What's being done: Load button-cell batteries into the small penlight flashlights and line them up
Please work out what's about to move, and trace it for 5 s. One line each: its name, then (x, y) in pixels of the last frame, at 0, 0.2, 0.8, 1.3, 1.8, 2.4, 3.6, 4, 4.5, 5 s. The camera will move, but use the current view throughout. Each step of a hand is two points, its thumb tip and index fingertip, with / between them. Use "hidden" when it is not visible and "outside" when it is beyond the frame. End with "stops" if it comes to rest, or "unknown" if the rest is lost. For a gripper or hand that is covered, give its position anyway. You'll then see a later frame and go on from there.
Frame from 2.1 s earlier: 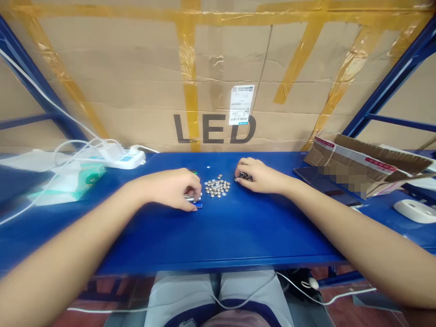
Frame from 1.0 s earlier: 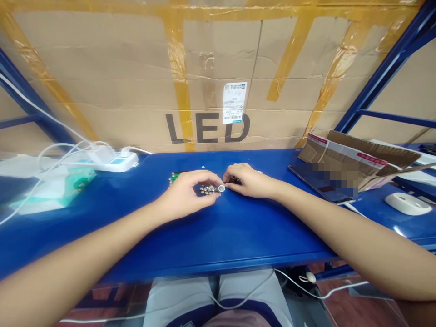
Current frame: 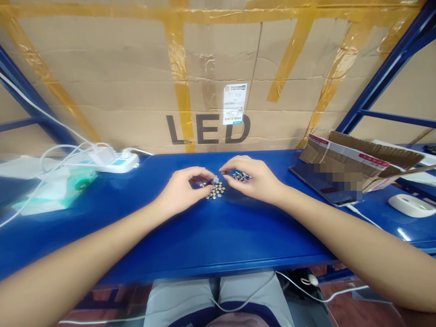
silver button-cell battery: (223, 174) (220, 175) (221, 184) (220, 186) (220, 186) hidden hidden hidden hidden hidden
right hand: (227, 176)/(221, 175) (227, 176)/(218, 175) (224, 188)/(217, 187) (221, 190)/(218, 188) (223, 190)/(222, 188) (224, 189)/(221, 187) (228, 189)/(226, 191) (226, 183)/(222, 186) (224, 177)/(226, 182) (222, 178)/(220, 175)

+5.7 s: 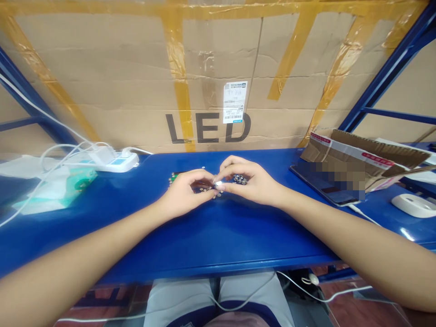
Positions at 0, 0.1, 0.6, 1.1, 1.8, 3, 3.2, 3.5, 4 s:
silver button-cell battery: hidden hidden hidden hidden (222, 190) (220, 176) (221, 178) (219, 184) hidden
right hand: (220, 187)/(215, 184) (219, 189)/(216, 184) (226, 191)/(222, 190) (226, 191)/(223, 191) (227, 190)/(225, 192) (223, 177)/(218, 175) (221, 181)/(216, 179) (219, 191)/(213, 184) (237, 184)/(232, 181)

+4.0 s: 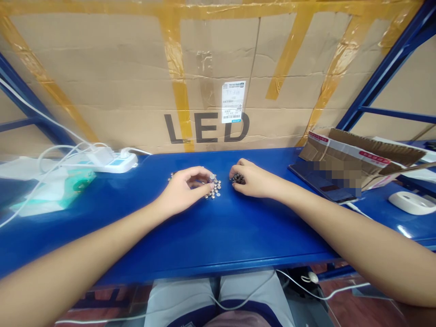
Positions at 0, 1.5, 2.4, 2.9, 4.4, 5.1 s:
blue penlight flashlight: (211, 179) (216, 188) (214, 187) (210, 202) (216, 188) (210, 208)
silver penlight end cap: (233, 181) (222, 183) (219, 185) (222, 190) (219, 187) (221, 202)
left hand: (216, 186)/(214, 180) (221, 190)/(224, 193) (214, 190)/(219, 188) (226, 196)/(226, 199) (210, 192)/(215, 190) (223, 206)/(222, 210)
right hand: (236, 184)/(231, 181) (223, 183)/(227, 186) (215, 179)/(227, 192) (220, 189)/(228, 196) (212, 183)/(228, 193) (224, 202)/(229, 208)

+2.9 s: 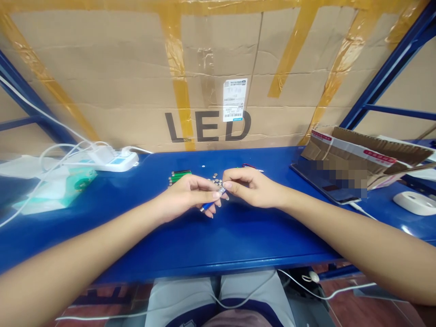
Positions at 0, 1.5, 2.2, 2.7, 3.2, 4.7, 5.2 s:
blue penlight flashlight: (211, 202) (217, 188) (210, 208) (217, 191) (206, 188) (215, 186) (215, 185)
silver penlight end cap: (223, 190) (220, 187) (222, 201) (220, 190) (217, 184) (234, 184) (234, 184)
silver penlight end cap: hidden hidden hidden hidden hidden (235, 174) (222, 181)
left hand: (227, 195)/(226, 199) (210, 191)/(216, 189) (224, 206)/(223, 210) (210, 195)/(214, 196) (217, 189)/(221, 191) (225, 192)/(224, 186) (223, 186)/(225, 187)
right hand: (221, 188)/(229, 196) (213, 182)/(229, 193) (225, 202)/(230, 208) (215, 190)/(228, 196) (214, 179)/(227, 193) (236, 179)/(241, 182) (225, 178)/(228, 185)

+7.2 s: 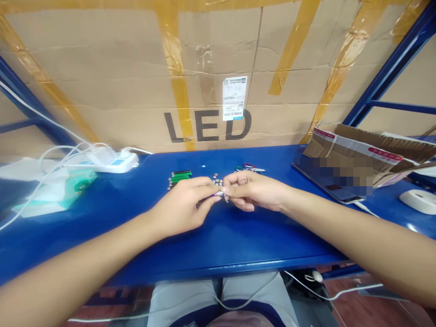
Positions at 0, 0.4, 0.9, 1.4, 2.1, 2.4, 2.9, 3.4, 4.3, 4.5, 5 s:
blue penlight flashlight: (217, 193) (211, 188) (213, 191) (212, 194) (206, 183) (203, 184) (207, 181) (216, 183) (208, 178) (205, 175) (172, 156)
silver penlight end cap: (223, 191) (220, 185) (222, 188) (222, 192) (214, 178) (211, 178) hidden hidden hidden hidden (180, 154)
small blue lanyard loop: hidden hidden hidden (245, 170) (229, 168) (218, 178) (219, 184) (224, 172) (221, 171) (219, 171) hidden
left hand: (218, 197)/(224, 200) (217, 189)/(222, 189) (221, 194)/(221, 190) (222, 197)/(220, 193) (223, 183)/(220, 182) (222, 181)/(212, 193) (220, 179)/(216, 191) (220, 181)/(217, 201) (217, 175)/(217, 184) (216, 176)/(216, 175) (180, 157)/(179, 154)
right hand: (218, 195)/(229, 196) (214, 178)/(227, 190) (253, 164)/(251, 163) (246, 173)/(248, 171) (229, 166)/(232, 167) (220, 182)/(218, 180) (223, 191)/(229, 192) (226, 176)/(232, 180) (225, 178)/(230, 181) (224, 180)/(230, 180) (224, 186)/(221, 175)

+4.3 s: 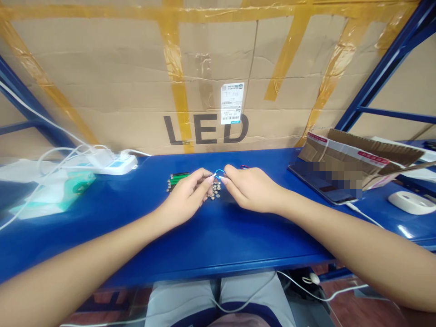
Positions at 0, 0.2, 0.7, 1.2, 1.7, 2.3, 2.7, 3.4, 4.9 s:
blue penlight flashlight: (206, 180) (204, 176) (171, 158) (172, 164) (175, 167) (175, 167) (173, 165) (201, 165) (199, 183)
silver penlight end cap: hidden hidden (179, 156) (180, 164) (180, 165) (180, 165) (180, 164) (212, 164) (211, 178)
left hand: (215, 177)/(215, 185) (214, 178)/(214, 177) (179, 159)/(179, 156) (175, 165)/(179, 161) (188, 204)/(190, 198) (187, 207)/(189, 202) (172, 164)/(174, 161) (204, 168)/(201, 163) (214, 179)/(215, 187)
right hand: (222, 180)/(228, 182) (222, 182)/(227, 181) (222, 187)/(219, 177) (224, 189)/(225, 191) (225, 197)/(221, 197) (222, 197)/(214, 193) (221, 198)/(216, 195) (216, 180)/(219, 166) (219, 177)/(228, 189)

